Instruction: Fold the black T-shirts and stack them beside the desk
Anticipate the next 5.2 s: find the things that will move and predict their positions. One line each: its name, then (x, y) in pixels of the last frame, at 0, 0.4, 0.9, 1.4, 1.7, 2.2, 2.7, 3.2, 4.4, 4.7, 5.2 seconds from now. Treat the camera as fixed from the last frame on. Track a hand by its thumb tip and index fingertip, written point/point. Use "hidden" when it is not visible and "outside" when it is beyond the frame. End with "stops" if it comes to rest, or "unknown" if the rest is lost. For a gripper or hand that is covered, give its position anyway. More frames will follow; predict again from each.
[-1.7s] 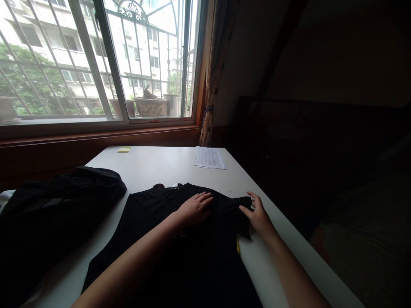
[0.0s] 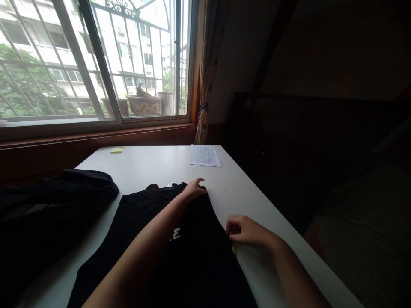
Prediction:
black T-shirt with white LIFE lettering: (168, 264) (168, 263) (168, 261) (167, 263) (167, 264) (168, 264) (168, 265) (170, 269) (166, 288) stops
left hand: (206, 192)/(204, 181) (207, 190)/(205, 179) (210, 205)/(217, 199) (213, 212)/(217, 199) (213, 207)/(217, 196) (213, 202)/(216, 191) (210, 196)/(210, 185) (182, 182)/(187, 176) (89, 260)/(100, 239) (85, 257)/(95, 235) (87, 257)/(96, 235)
right hand: (233, 239)/(229, 236) (228, 242)/(228, 239) (225, 239)/(228, 240) (221, 227)/(224, 232) (223, 237)/(224, 235) (225, 231)/(226, 231) (232, 244)/(226, 230) (234, 238)/(226, 229) (230, 242)/(233, 242) (231, 238)/(231, 237) (231, 245)/(229, 232)

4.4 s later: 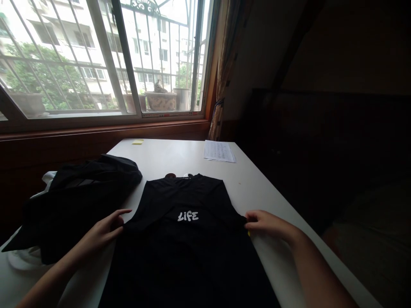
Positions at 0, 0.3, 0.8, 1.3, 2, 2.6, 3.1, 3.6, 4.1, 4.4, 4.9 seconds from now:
black T-shirt with white LIFE lettering: (187, 255) (186, 255) (185, 255) (186, 254) (187, 253) (187, 242) (186, 228) (185, 228) (185, 230) (185, 235) (192, 238)
left hand: (128, 225)/(133, 211) (125, 222)/(129, 208) (126, 222)/(130, 208) (133, 228)/(143, 210) (156, 206)/(157, 195) (159, 188)/(156, 180) (162, 178)/(159, 171) (162, 178)/(159, 170) (157, 203)/(164, 194) (130, 253)/(143, 237) (132, 273)/(145, 248)
right hand: (244, 227)/(246, 228) (245, 223)/(245, 223) (245, 229)/(242, 219) (229, 205)/(227, 193) (211, 199)/(210, 192) (211, 193)/(213, 184) (207, 183)/(211, 175) (208, 183)/(210, 175) (227, 221)/(222, 210) (243, 236)/(234, 226) (248, 219)/(236, 210)

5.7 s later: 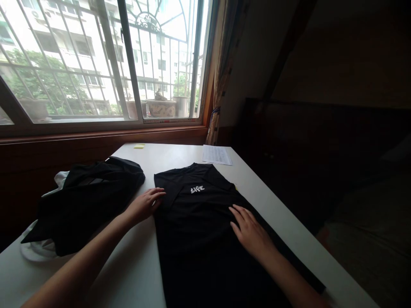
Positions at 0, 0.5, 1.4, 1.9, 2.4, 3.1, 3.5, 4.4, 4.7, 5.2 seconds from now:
black T-shirt with white LIFE lettering: (213, 229) (213, 229) (215, 248) (211, 247) (201, 242) (204, 243) (203, 242) stops
left hand: (161, 201)/(167, 196) (157, 204)/(159, 196) (138, 231)/(142, 223) (132, 221)/(137, 208) (103, 261)/(111, 245) (154, 191)/(157, 190) (151, 188)/(152, 190) (162, 188)/(159, 190) (158, 186)/(156, 189) (189, 188)/(189, 189)
right hand: (234, 224)/(228, 209) (252, 252)/(246, 234) (286, 237)/(287, 230) unknown

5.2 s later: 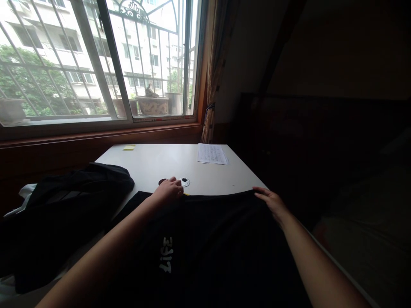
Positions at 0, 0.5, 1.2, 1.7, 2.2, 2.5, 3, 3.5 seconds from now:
black T-shirt with white LIFE lettering: (198, 252) (197, 250) (196, 243) (193, 241) (193, 241) (192, 241) (192, 241) (195, 243)
left hand: (181, 194)/(182, 196) (184, 189)/(183, 193) (180, 185)/(182, 185) (178, 183)/(181, 181) (208, 202)/(211, 194) (209, 203)/(212, 194) (210, 201)/(212, 193) (179, 192)/(181, 184)
right hand: (255, 194)/(253, 188) (254, 194)/(253, 186) (247, 190)/(243, 184) (256, 206)/(253, 202) (245, 198)/(245, 194) (240, 192)/(241, 190) (255, 206)/(254, 193) (276, 233)/(271, 212)

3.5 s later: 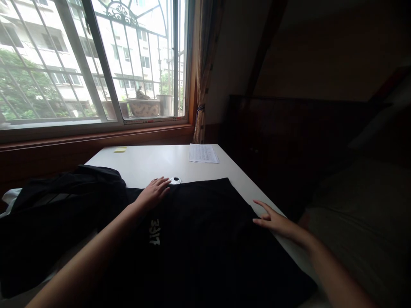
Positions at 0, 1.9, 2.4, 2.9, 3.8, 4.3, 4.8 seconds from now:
black T-shirt with white LIFE lettering: (186, 237) (186, 244) (188, 243) (186, 246) (186, 246) (185, 244) (186, 241)
left hand: (170, 190)/(172, 182) outside unknown

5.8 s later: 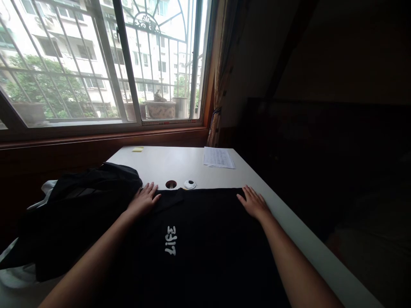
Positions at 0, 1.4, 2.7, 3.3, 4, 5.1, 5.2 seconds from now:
black T-shirt with white LIFE lettering: (203, 246) (203, 245) (203, 244) (204, 244) (204, 244) (206, 262) (206, 262)
left hand: (160, 195)/(158, 186) (160, 199)/(163, 189) (162, 202)/(164, 203) (148, 198)/(157, 192) (145, 198)/(150, 196) (139, 214)/(139, 209) (138, 214)/(139, 210)
right hand: (238, 195)/(244, 187) (183, 201)/(182, 190) (186, 195)/(183, 196) (194, 197)/(184, 193) (193, 198)/(183, 196) stops

